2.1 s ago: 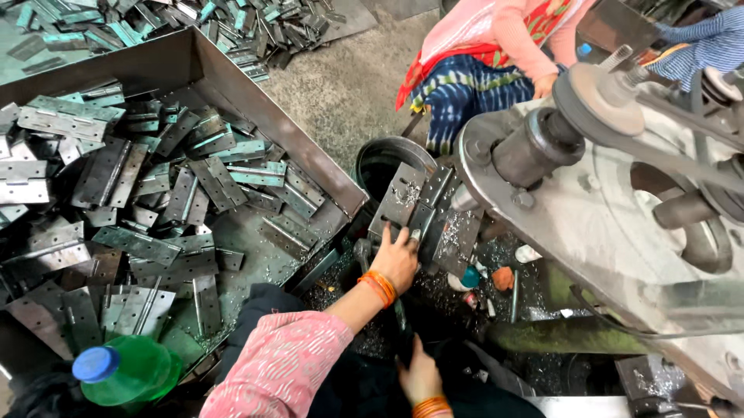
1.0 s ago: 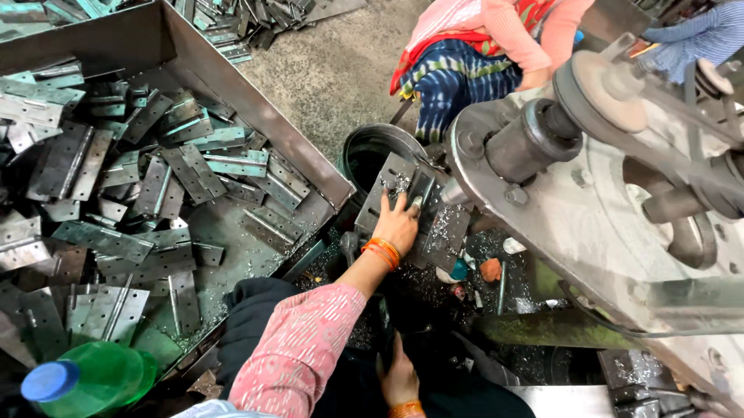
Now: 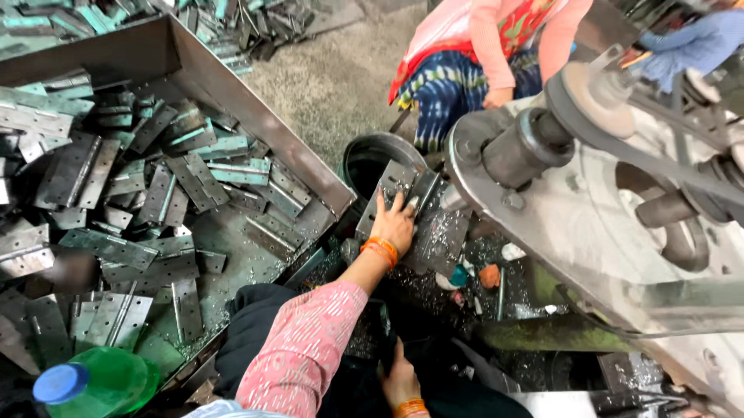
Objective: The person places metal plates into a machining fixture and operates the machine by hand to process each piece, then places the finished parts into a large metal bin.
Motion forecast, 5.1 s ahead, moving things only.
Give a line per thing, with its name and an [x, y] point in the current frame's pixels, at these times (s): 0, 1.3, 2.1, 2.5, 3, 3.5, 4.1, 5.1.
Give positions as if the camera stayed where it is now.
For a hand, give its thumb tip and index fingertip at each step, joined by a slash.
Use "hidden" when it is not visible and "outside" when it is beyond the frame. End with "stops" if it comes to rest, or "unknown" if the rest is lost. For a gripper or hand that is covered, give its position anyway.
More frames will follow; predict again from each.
dark metal machine lever: [385, 320] [406, 304] [404, 305] [400, 304] [395, 313] [387, 320] [392, 311] [387, 319]
steel hinge with holes: [423, 195] [450, 266] [419, 223] [419, 220] [421, 216] [418, 208] [424, 197] [430, 190]
left hand: [413, 226]/[410, 212] [415, 247]/[418, 232] [403, 257]/[407, 241] [403, 257]/[407, 240] [404, 257]/[406, 239] [405, 241]/[407, 225] [414, 226]/[415, 215] [414, 223]/[412, 204]
right hand: [381, 361]/[401, 334] [454, 286]/[467, 272] [400, 353]/[422, 316] [397, 350]/[417, 319] [387, 355]/[407, 329] [382, 356]/[403, 329] [390, 351]/[408, 322] [383, 355]/[402, 328]

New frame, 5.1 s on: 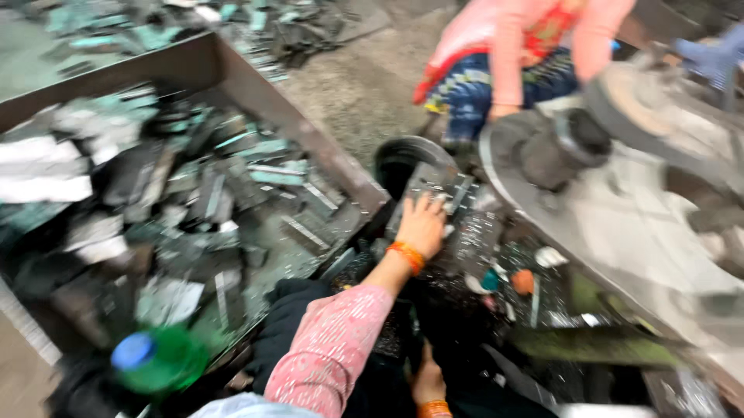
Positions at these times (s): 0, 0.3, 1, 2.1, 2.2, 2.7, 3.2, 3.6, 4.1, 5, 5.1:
dark metal machine lever: [413, 325] [412, 301] [418, 301] [426, 303] [425, 299] [424, 303] [418, 319] [419, 311] [423, 300] [419, 305] [418, 310]
dark steel hinge: [307, 232] [307, 232] [303, 254] [433, 223] [433, 222] [438, 228] [442, 225] [443, 211] stops
left hand: [442, 230]/[440, 211] [356, 234]/[356, 225] [295, 250]/[294, 234] [426, 242]/[435, 219] [429, 252]/[432, 234] [421, 265]/[429, 249] [430, 259]/[427, 252] [435, 244]/[430, 238] [436, 256]/[430, 249] [442, 258]/[436, 254] [444, 256]/[439, 253]
right hand: [408, 361]/[428, 336] [423, 350]/[440, 324] [428, 346]/[443, 319] [425, 345]/[440, 317] [426, 344]/[441, 316] [427, 346]/[443, 318] [411, 359]/[434, 331] [419, 351]/[438, 325] [426, 341]/[441, 315] [423, 349]/[440, 319] [418, 354]/[438, 325]

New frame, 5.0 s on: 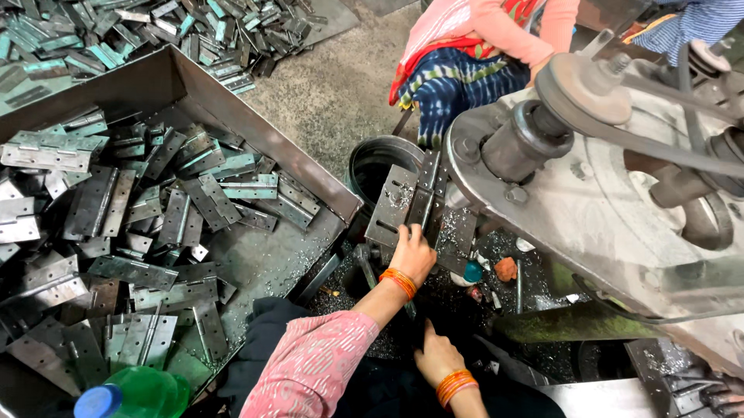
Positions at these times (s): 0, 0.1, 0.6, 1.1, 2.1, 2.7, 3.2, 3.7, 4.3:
dark metal machine lever: [407, 307] [407, 311] [410, 307] [413, 308] [404, 324] [405, 316] [405, 315] [405, 322] [410, 307]
dark steel hinge: [422, 211] [422, 210] [420, 214] [422, 215] [427, 210] [427, 201] stops
left hand: [425, 257]/[419, 254] [427, 255]/[421, 252] [424, 268]/[420, 262] [426, 267]/[420, 266] [414, 252]/[411, 248] [419, 243]/[416, 241] [416, 246]/[415, 235] [416, 230]/[417, 214] [423, 239]/[416, 226]
right hand: [416, 350]/[429, 318] [411, 355]/[428, 324] [418, 338]/[430, 313] [420, 334]/[431, 306] [397, 365]/[418, 336] [407, 361]/[425, 328] [403, 361]/[421, 329] [403, 367]/[422, 331] [414, 353]/[430, 322]

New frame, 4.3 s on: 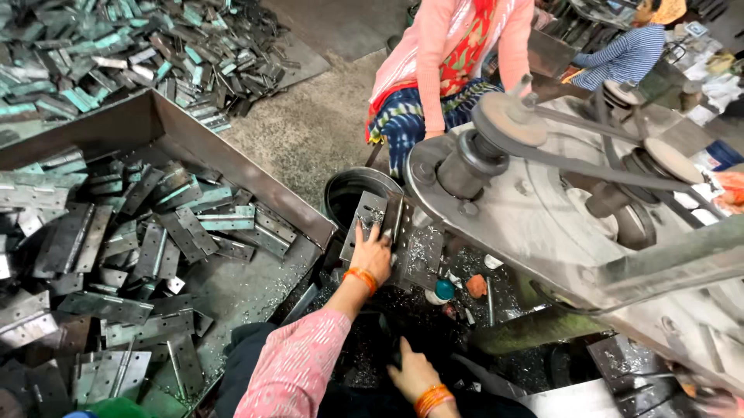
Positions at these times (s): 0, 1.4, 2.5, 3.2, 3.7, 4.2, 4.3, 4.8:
dark metal machine lever: [385, 325] [399, 339] [385, 342] [381, 333] [382, 325] [384, 334] [384, 325] [379, 341]
dark steel hinge: [395, 218] [417, 268] [392, 243] [391, 233] [388, 232] [393, 232] [392, 229] [391, 223]
left hand: [392, 257]/[385, 246] [380, 251]/[373, 229] [380, 275]/[381, 271] [383, 266]/[381, 264] [385, 265]/[381, 263] [385, 265]/[383, 261] [385, 262]/[384, 257] [386, 260]/[385, 250]
right hand: [390, 371]/[405, 339] [438, 295]/[446, 279] [382, 387]/[400, 352] [383, 374]/[400, 344] [391, 371]/[405, 339] [386, 379]/[404, 345] [391, 369]/[406, 336] [379, 384]/[396, 355]

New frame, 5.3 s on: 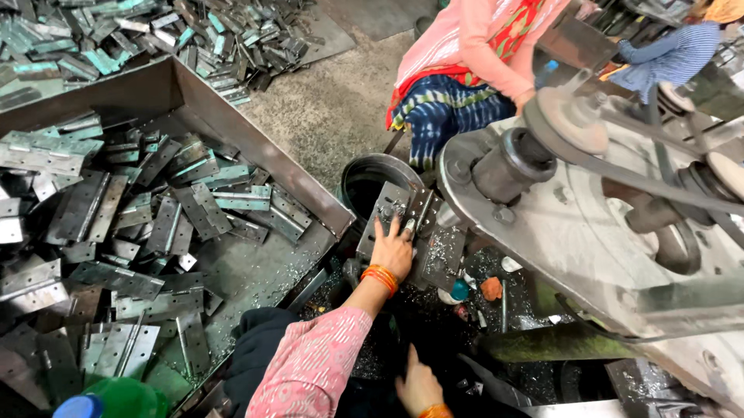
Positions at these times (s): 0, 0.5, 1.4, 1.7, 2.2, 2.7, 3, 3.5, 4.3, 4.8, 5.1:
dark metal machine lever: [394, 330] [401, 325] [397, 309] [397, 311] [401, 316] [400, 319] [397, 319] [390, 330] [393, 332] [387, 347] [394, 333]
teal-tinted steel hinge: hidden hidden hidden [346, 246] [419, 261] [413, 251] [414, 239] [415, 238] [417, 226] [420, 221] [415, 220]
left hand: [414, 250]/[406, 239] [395, 239]/[389, 226] [230, 265]/[231, 262] [318, 259]/[342, 235] [392, 286]/[411, 270] [404, 289]/[407, 272] [407, 276]/[408, 267] [401, 277]/[399, 264] [404, 260]/[402, 251] [409, 257]/[408, 250] [409, 262]/[407, 245]
right hand: [395, 375]/[414, 341] [398, 366]/[418, 334] [403, 355]/[422, 323] [400, 360]/[419, 329] [402, 363]/[420, 330] [402, 361]/[419, 328] [400, 365]/[419, 331] [389, 376]/[408, 345] [391, 374]/[412, 342] [385, 386]/[406, 354] [394, 379]/[413, 343]

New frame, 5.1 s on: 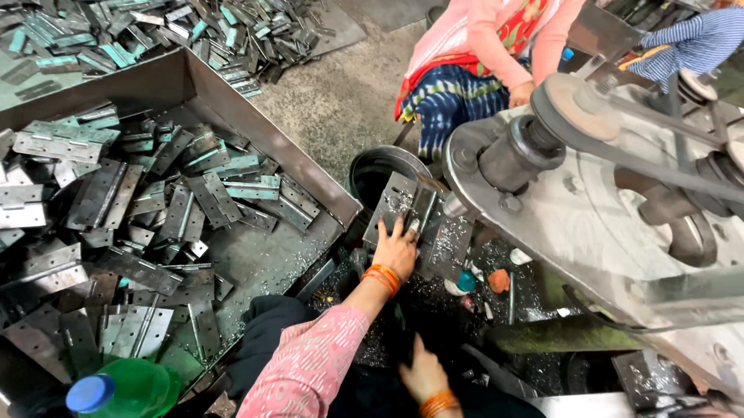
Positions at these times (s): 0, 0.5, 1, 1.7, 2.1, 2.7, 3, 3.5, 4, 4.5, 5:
dark metal machine lever: [400, 318] [398, 326] [410, 301] [411, 305] [409, 304] [404, 293] [406, 312] [405, 307] [400, 324] [399, 327] [403, 309]
teal-tinted steel hinge: [423, 208] [432, 198] [431, 221] [433, 255] [461, 257] [420, 230] [422, 226] [424, 222] [426, 215] [430, 208] [424, 201]
left hand: [416, 249]/[414, 233] [419, 230]/[418, 218] [412, 257]/[411, 246] [421, 271]/[426, 256] [425, 237]/[429, 222] [402, 268]/[406, 251] [406, 256]/[408, 246] [409, 253]/[406, 248] [409, 248]/[409, 243] [420, 238]/[417, 235] [417, 241]/[412, 226]
right hand: [399, 362]/[419, 328] [392, 365]/[413, 336] [413, 342]/[430, 313] [415, 327]/[434, 305] [464, 282]/[476, 270] [414, 300]/[426, 270] [403, 358]/[424, 325] [406, 352]/[425, 319] [393, 360]/[413, 333] [391, 366]/[413, 336] [404, 351]/[422, 320]

